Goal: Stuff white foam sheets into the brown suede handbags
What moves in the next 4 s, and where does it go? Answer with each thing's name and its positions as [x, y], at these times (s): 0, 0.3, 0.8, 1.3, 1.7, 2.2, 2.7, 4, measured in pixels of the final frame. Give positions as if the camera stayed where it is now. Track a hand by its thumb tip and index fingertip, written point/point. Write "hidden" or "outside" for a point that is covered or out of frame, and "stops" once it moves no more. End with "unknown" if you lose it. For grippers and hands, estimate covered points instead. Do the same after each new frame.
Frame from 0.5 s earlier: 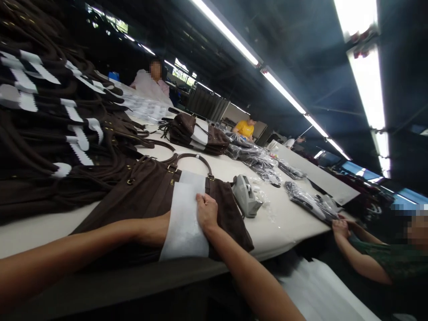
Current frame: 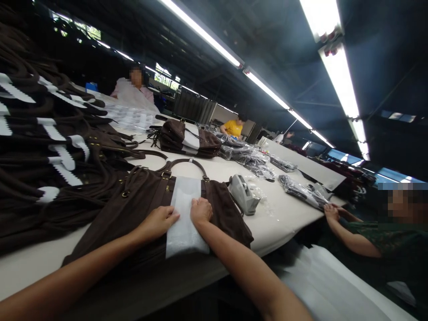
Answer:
white foam sheet: [186, 217] [184, 220] [185, 227] [188, 219] [187, 214] [186, 215] [186, 215] [189, 220]
left hand: [181, 215]/[172, 222] [172, 214]/[165, 225] [180, 224]/[185, 227] [193, 229]/[188, 214] [193, 232]/[190, 224] unknown
right hand: [195, 200]/[195, 204] [194, 206]/[198, 206] [194, 208]/[199, 206] [204, 213]/[205, 212] [259, 189]/[258, 195] [262, 192]/[260, 197] [261, 208]/[261, 215] [191, 207]/[200, 210]

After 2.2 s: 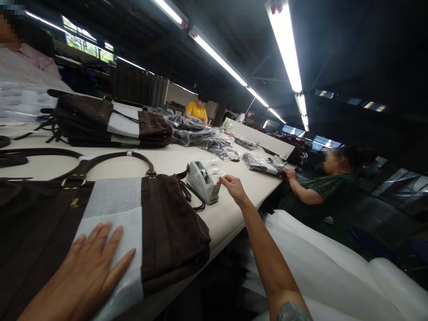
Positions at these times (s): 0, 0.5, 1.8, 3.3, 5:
white foam sheet: [113, 234] [113, 236] [118, 242] hidden [114, 246]
right hand: [220, 177]/[219, 183] [222, 194]/[223, 201] [121, 221]/[137, 221] [210, 177]/[212, 181] [94, 222]/[113, 217]

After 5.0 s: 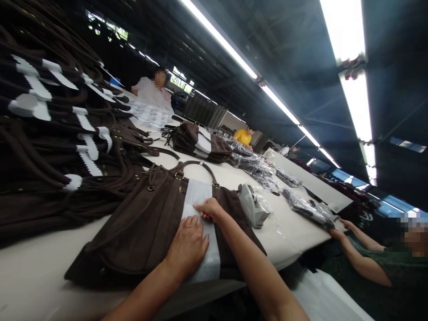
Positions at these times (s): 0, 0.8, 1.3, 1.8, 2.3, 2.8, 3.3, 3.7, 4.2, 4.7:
brown suede handbag: [167, 227] [167, 227] [167, 227] [167, 227] [167, 227] [167, 227] [167, 227] [167, 227] [167, 227] [169, 218]
white foam sheet: [201, 227] [201, 215] [203, 219] [204, 223] [206, 225] [202, 227] stops
left hand: [207, 233]/[203, 226] [199, 233]/[201, 237] unknown
right hand: [191, 205]/[201, 207] [202, 229]/[193, 230] [282, 206]/[280, 204] [263, 203]/[264, 207] [271, 226]/[271, 234] [191, 198]/[192, 200] unknown

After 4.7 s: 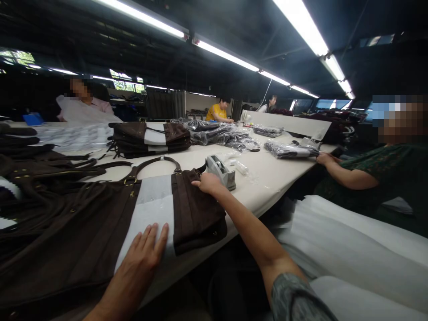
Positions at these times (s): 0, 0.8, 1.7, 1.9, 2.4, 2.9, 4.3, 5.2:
brown suede handbag: [120, 227] [123, 227] [125, 222] [122, 225] [128, 225] [123, 227] [129, 228] [127, 244]
white foam sheet: [150, 218] [145, 221] [143, 221] [144, 222] [141, 229] [140, 230] [146, 229] [153, 233]
left hand: [147, 250]/[167, 228] [156, 250]/[172, 234] [146, 257]/[178, 244] [164, 265]/[182, 238] [192, 246]/[206, 233] [193, 256]/[212, 240] [199, 251]/[214, 240] [193, 275]/[198, 244]
right hand: [193, 182]/[200, 183] [195, 193]/[194, 183] unknown

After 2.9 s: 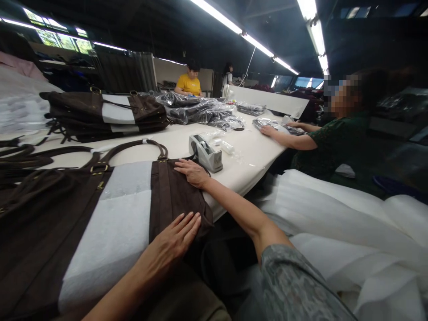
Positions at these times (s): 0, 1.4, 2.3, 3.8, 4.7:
brown suede handbag: [90, 227] [97, 228] [90, 249] [24, 241] [31, 244]
white foam sheet: [115, 227] [123, 225] [134, 227] [55, 225] [42, 228]
left hand: [184, 242]/[202, 223] [190, 236]/[204, 222] [186, 262]/[187, 232] outside outside
right hand: [184, 173]/[174, 171] [171, 191]/[176, 174] [179, 173]/[185, 164] [41, 203]/[11, 222] outside/[8, 255]

